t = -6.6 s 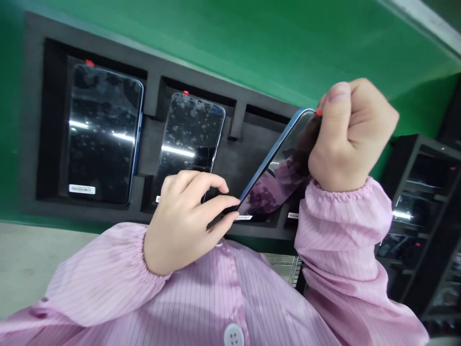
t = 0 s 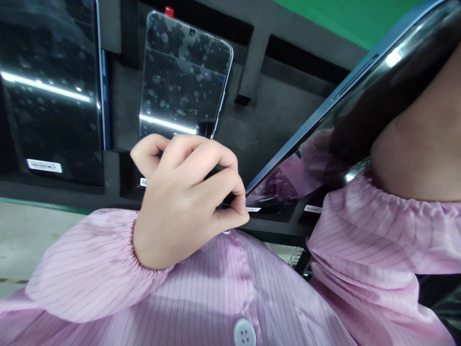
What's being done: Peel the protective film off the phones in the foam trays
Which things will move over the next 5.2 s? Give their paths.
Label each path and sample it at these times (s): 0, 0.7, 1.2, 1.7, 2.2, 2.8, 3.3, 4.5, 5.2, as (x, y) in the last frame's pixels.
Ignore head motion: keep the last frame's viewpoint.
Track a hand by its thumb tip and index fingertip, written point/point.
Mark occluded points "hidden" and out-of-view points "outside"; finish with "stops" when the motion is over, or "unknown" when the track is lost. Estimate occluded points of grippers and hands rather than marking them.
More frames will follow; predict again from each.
blue smartphone: (339, 123) (413, 123) (345, 130) hidden hidden hidden hidden (408, 156) (287, 155)
clear protective film with red tab: (342, 133) (330, 141) (320, 149) hidden hidden hidden (285, 216) (339, 157) (270, 154)
left hand: (232, 178)/(234, 197) (253, 203)/(271, 191) (268, 212)/(302, 192) unknown

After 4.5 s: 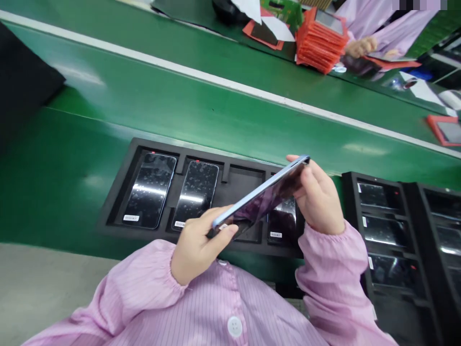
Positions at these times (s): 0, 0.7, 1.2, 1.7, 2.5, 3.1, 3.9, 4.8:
blue smartphone: (261, 195) (244, 201) stops
clear protective film with red tab: (263, 200) (242, 203) (241, 211) (237, 228) (239, 198) (242, 204) stops
clear protective film with red tab: (283, 213) (283, 213) (283, 213) (283, 213) (283, 213) (283, 213) (277, 217) (293, 216)
left hand: (229, 222)/(239, 213) (230, 221)/(227, 192) (225, 223)/(225, 198) (229, 221)/(226, 199) (228, 221)/(229, 206) (225, 224)/(220, 228) (225, 218)/(224, 218) (225, 217)/(224, 217)
right hand: (301, 168)/(288, 160) (246, 169)/(243, 166) (252, 183)/(250, 188) (257, 220)/(242, 212) (258, 177)/(249, 168) (294, 163)/(290, 150) (273, 187)/(274, 180) (304, 189)/(314, 192)

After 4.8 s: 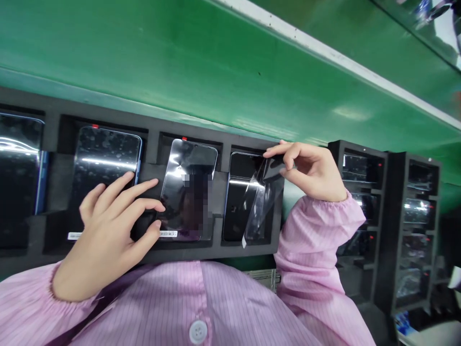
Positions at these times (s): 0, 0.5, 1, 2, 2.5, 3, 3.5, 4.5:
blue smartphone: (13, 178) (13, 178) (13, 178) (13, 178) (13, 178) (13, 178) (13, 178) (3, 158)
blue smartphone: (103, 178) (103, 178) (103, 178) (103, 178) (103, 178) (103, 178) (110, 182) (118, 184)
blue smartphone: (187, 190) (187, 190) (187, 190) (192, 189) (150, 196) (194, 221) (195, 201) (199, 190)
blue smartphone: (245, 197) (245, 197) (245, 197) (247, 193) (254, 194) (249, 216) stops
clear protective film with red tab: (263, 200) (261, 206) (229, 215) hidden hidden hidden hidden hidden
right hand: (278, 169)/(291, 172) (261, 180)/(248, 169) (210, 235)/(194, 216) (243, 197)/(270, 162) (278, 193)/(288, 165) (258, 214)/(265, 185) (143, 207)/(164, 177) (164, 196)/(169, 171)

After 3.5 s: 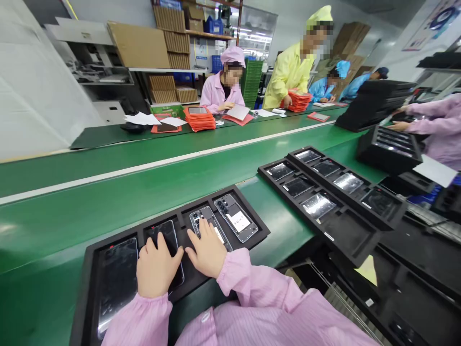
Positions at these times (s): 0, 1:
blue smartphone: (117, 281) (119, 263)
left hand: (176, 245)/(160, 235) (137, 264)/(115, 258)
right hand: (187, 249)/(189, 230) (193, 240)/(190, 228)

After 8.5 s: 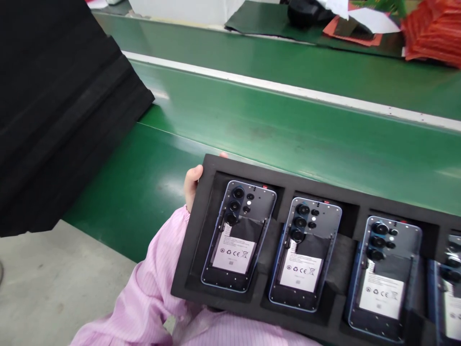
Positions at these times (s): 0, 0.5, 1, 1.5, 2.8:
black foam tray: (342, 264) (345, 266) (352, 272) (341, 272) (352, 268)
blue smartphone: (383, 281) (385, 282) (401, 285) (392, 282) (403, 277)
blue smartphone: (448, 298) (452, 305) outside outside outside
left hand: (201, 162)/(223, 155) (202, 161)/(224, 156) (202, 162)/(225, 159) (191, 160)/(223, 160) (219, 163)/(219, 163)

